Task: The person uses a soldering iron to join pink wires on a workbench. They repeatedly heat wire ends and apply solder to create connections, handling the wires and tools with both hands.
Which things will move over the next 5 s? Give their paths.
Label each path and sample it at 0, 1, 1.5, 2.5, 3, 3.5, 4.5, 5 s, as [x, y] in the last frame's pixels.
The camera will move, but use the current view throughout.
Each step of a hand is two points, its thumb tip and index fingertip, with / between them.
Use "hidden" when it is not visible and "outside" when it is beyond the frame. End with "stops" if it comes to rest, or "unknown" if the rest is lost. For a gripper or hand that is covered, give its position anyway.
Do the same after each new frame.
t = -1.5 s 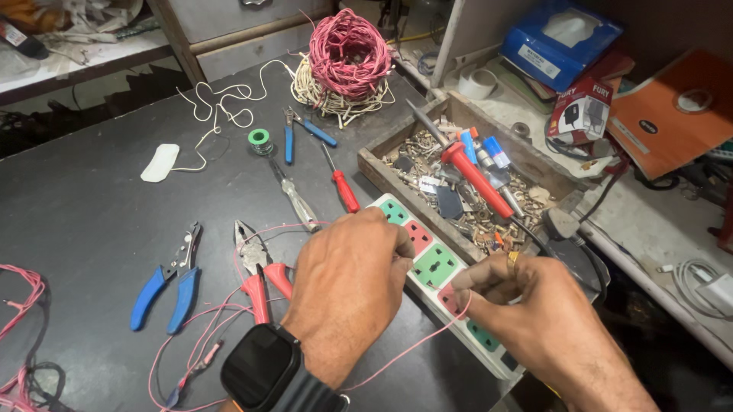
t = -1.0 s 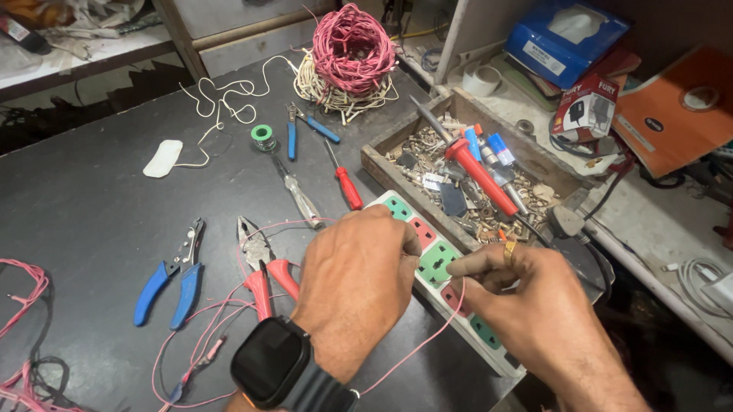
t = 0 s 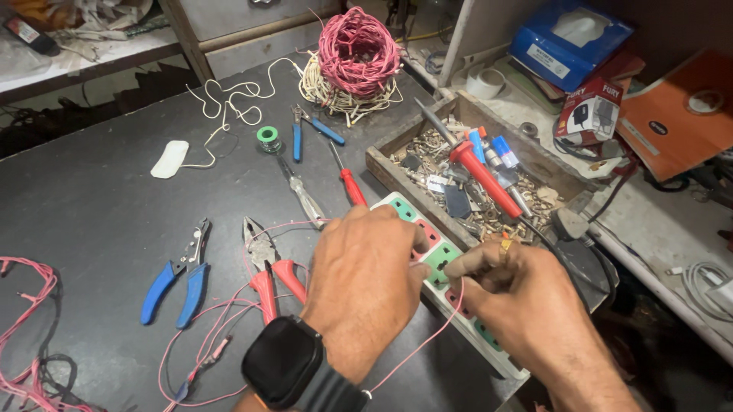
clear tester screwdriver: [301, 192] [301, 192] [301, 192] [301, 192] [285, 161] [220, 213] [186, 342] [303, 236]
pink twisted string lights: [25, 368] [25, 368] [25, 368] [25, 368] [25, 368] outside outside outside
thin pink lead wire: [286, 222] outside stops
left hand: [422, 276]/[420, 245] outside/[50, 402] outside outside outside outside outside outside
right hand: [456, 285]/[454, 284] [520, 245]/[530, 238] [174, 290]/[212, 268] [307, 232]/[336, 220] [272, 190]/[310, 177] [182, 258]/[206, 257] [177, 405]/[204, 361] [276, 268]/[318, 259]

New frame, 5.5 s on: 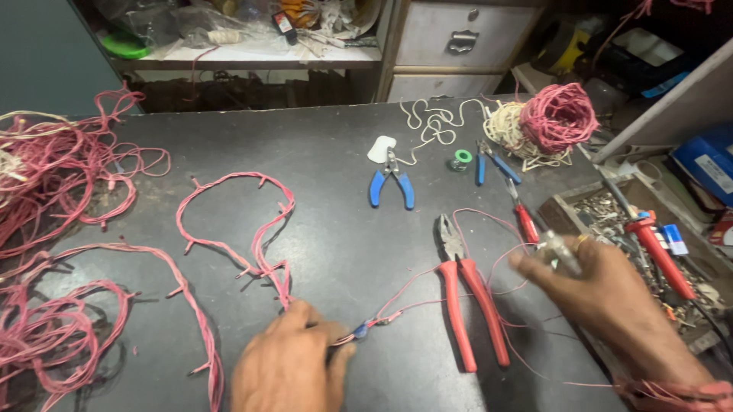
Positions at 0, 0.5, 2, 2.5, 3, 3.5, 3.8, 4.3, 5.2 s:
clear tester screwdriver: [554, 248] [419, 249] [440, 291] [420, 306] [473, 273] [461, 277] [457, 292] [445, 291] [443, 291]
pink twisted string lights: [266, 269] [256, 270] [252, 276] [257, 274] stops
left hand: [345, 355]/[338, 340] [344, 346]/[339, 333] [357, 331]/[341, 308] [377, 335]/[372, 314] [371, 317]/[367, 322] [358, 306]/[360, 306] [354, 310]/[359, 311] [360, 314]/[366, 316] [363, 317]/[373, 316]
right hand: [518, 263]/[544, 269] [451, 258]/[449, 244] [414, 301]/[421, 304] [407, 323]/[405, 328] [521, 225]/[486, 260] [478, 241]/[444, 278] [525, 236]/[506, 263] [517, 252]/[502, 268] [515, 251]/[500, 268]

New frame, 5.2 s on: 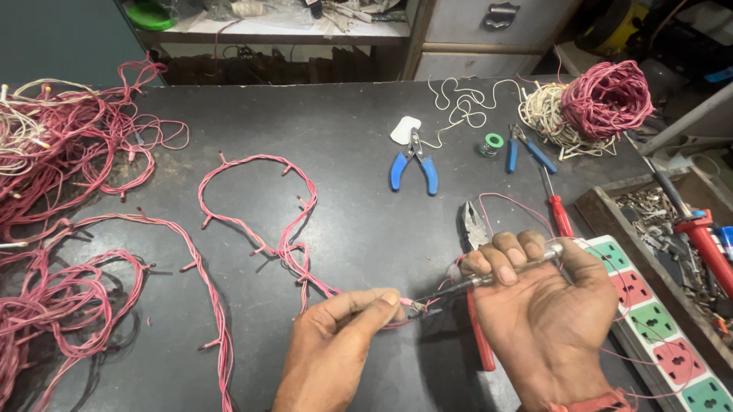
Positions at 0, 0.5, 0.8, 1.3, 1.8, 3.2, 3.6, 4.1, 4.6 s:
clear tester screwdriver: [488, 277] [488, 279] [488, 279] [489, 279] [490, 275] [486, 276] [488, 276] [486, 262] [491, 263]
left hand: [387, 300]/[397, 300] [386, 300]/[396, 299] [385, 295]/[394, 298] [385, 298]/[393, 297] [396, 309]/[405, 311] [406, 309]/[409, 312] [408, 316]/[405, 315] [404, 312]/[395, 314] [409, 312]/[403, 311]
right hand: [560, 240]/[541, 257] [561, 244]/[539, 256] [560, 246]/[542, 259] [565, 243]/[540, 257] [563, 247]/[546, 258] [541, 236]/[534, 250] [544, 234]/[532, 244] [541, 222]/[521, 226] [553, 224]/[537, 220]

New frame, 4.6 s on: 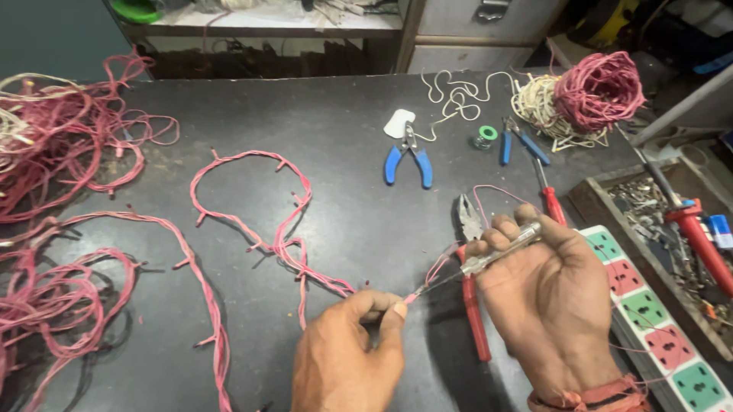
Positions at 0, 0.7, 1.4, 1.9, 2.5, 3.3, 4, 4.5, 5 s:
clear tester screwdriver: [483, 261] [484, 266] [467, 264] [472, 267] [462, 265] [475, 267] [473, 267] [469, 267] [466, 268]
left hand: [402, 310]/[396, 310] [403, 308]/[396, 306] [384, 284]/[378, 286] [388, 291]/[383, 290] [382, 298]/[378, 295] [381, 296]/[375, 300] [381, 304]/[379, 308] stops
right hand: [544, 221]/[528, 218] [538, 222]/[532, 229] [523, 231]/[519, 241] [536, 230]/[527, 239] [520, 230]/[516, 240] [534, 228]/[530, 242] [533, 228]/[529, 242] [529, 228]/[523, 242] [524, 229]/[519, 243]

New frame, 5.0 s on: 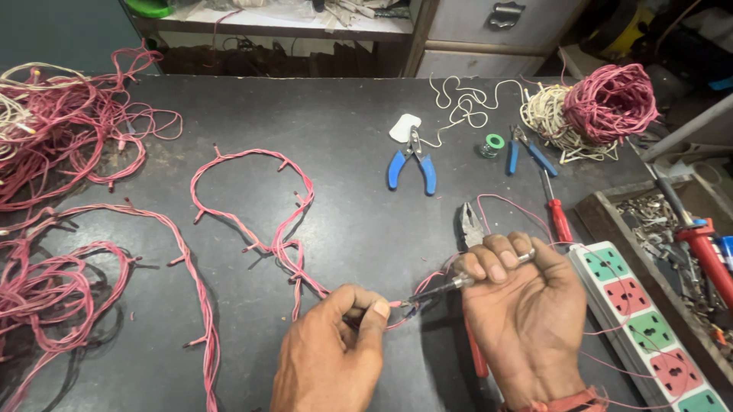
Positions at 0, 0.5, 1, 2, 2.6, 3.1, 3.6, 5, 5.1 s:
clear tester screwdriver: [472, 277] [474, 275] [474, 275] [481, 278] [494, 271] outside outside outside outside
pink twisted string lights: [279, 250] [282, 249] [282, 248] [281, 251] [271, 248] [303, 254] stops
thin pink lead wire: [600, 332] [600, 332] [600, 332] [600, 332] [600, 332] [600, 332] [622, 364] stops
left hand: [382, 309]/[380, 314] [383, 312]/[375, 316] [383, 311]/[378, 315] [378, 289]/[375, 295] [381, 294]/[378, 277] [399, 296]/[393, 289] [393, 294]/[385, 294] stops
right hand: [535, 239]/[528, 253] [537, 234]/[520, 244] [540, 234]/[527, 244] [482, 246]/[468, 233] [438, 265]/[430, 250] [722, 344]/outside [706, 383]/[724, 401] [695, 363]/[712, 374] [697, 364]/[709, 366]

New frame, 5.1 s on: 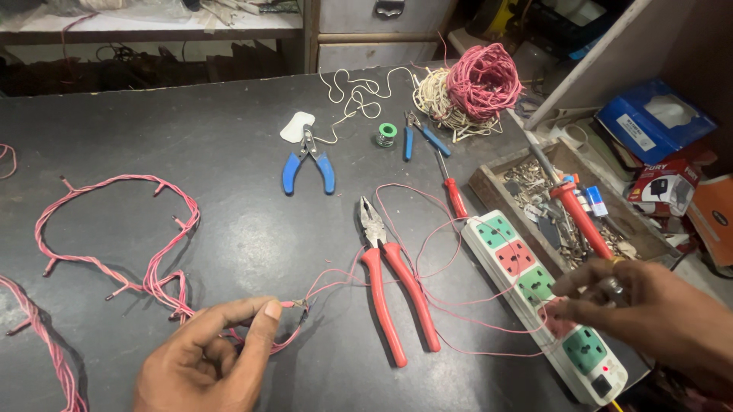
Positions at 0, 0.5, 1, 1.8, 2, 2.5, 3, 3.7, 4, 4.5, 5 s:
clear tester screwdriver: [608, 287] [586, 265] [587, 260] [587, 231] [511, 221] [384, 270] [379, 271] [377, 272] [378, 272] [377, 271] [384, 268]
thin pink lead wire: [487, 325] [480, 298] [474, 298] [507, 304] stops
left hand: [274, 312]/[272, 311] [275, 313]/[271, 313] [275, 312]/[266, 312] [276, 306]/[273, 302] [278, 308]/[277, 311] [266, 309]/[284, 316] [263, 312]/[284, 311] [264, 309]/[283, 314] [264, 309]/[283, 313] [266, 308]/[284, 311] [279, 315]/[295, 316]
right hand: [559, 306]/[570, 305] [531, 279]/[540, 279] [537, 272]/[542, 272] [538, 230]/[539, 195] [555, 192]/[513, 192] [455, 227]/[446, 243] [443, 232]/[435, 246] [441, 234]/[433, 247] [442, 231]/[435, 247] [440, 232]/[433, 247] [444, 228]/[432, 235]

